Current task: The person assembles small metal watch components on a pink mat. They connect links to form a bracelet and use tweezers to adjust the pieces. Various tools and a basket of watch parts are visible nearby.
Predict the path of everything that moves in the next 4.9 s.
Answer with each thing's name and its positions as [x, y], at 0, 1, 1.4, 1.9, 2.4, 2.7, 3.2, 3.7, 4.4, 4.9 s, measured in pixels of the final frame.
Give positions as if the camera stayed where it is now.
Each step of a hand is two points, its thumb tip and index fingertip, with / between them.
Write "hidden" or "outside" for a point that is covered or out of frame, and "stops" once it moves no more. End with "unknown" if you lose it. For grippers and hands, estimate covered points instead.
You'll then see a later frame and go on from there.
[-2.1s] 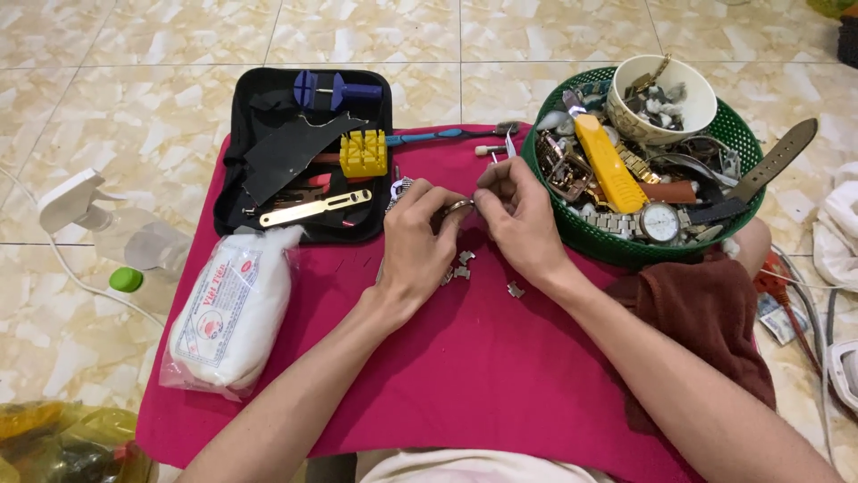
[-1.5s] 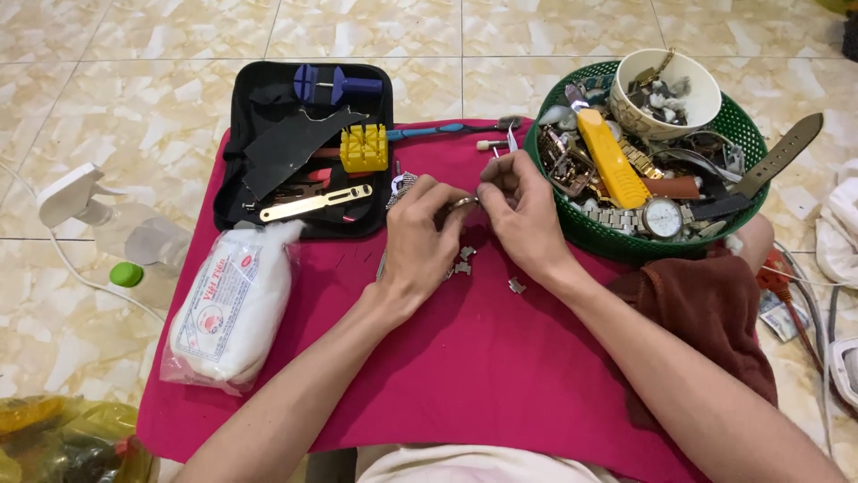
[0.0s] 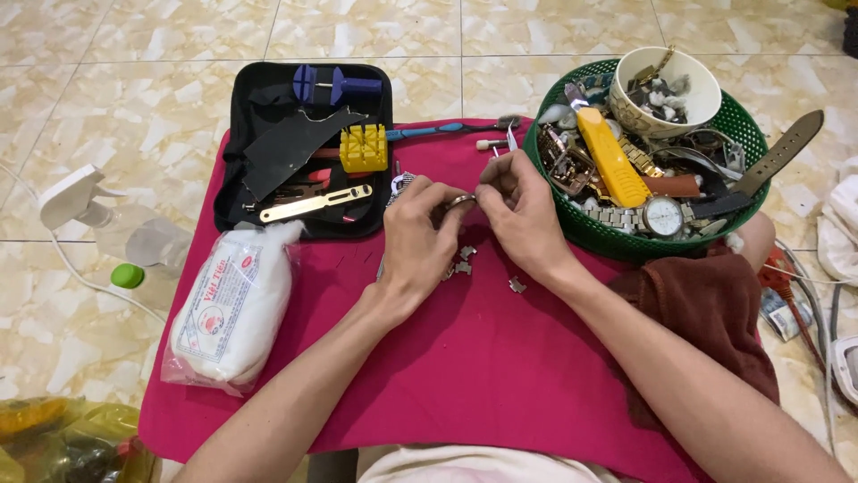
left hand: [467, 204]/[469, 201] [468, 206]/[470, 202] [470, 208]/[473, 203] [469, 208]/[472, 202] [466, 205]/[469, 201] [467, 207]/[471, 202] [470, 209]/[473, 203] [455, 191]/[457, 189] [467, 207]/[467, 196] [473, 204]/[465, 192]

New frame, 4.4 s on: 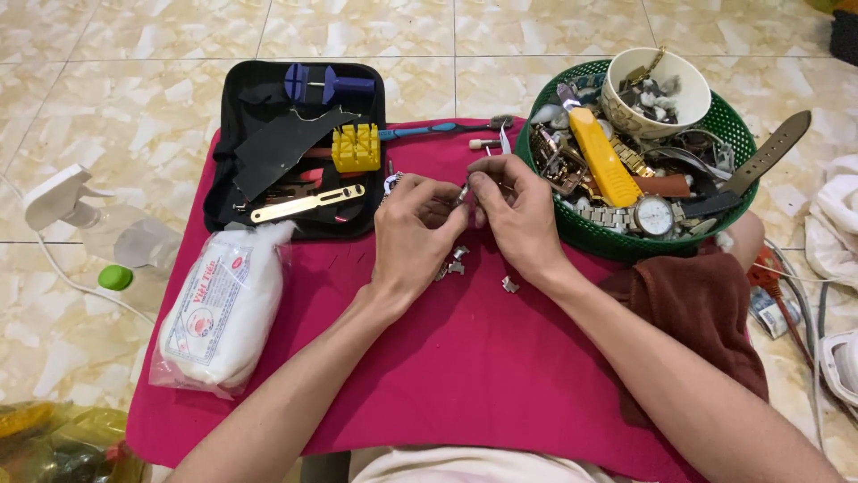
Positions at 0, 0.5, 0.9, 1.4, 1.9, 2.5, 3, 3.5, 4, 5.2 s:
left hand: [461, 207]/[461, 195] [467, 204]/[459, 191] [472, 207]/[461, 193] [477, 215]/[464, 201] [471, 213]/[460, 201] stops
right hand: [476, 178]/[471, 169] [474, 182]/[467, 177] [476, 179]/[469, 176] [479, 179]/[471, 173] [471, 186]/[463, 182] [473, 184]/[465, 179] [469, 182]/[459, 176] [465, 186]/[456, 179] [468, 182]/[457, 169] [466, 179]/[454, 171]

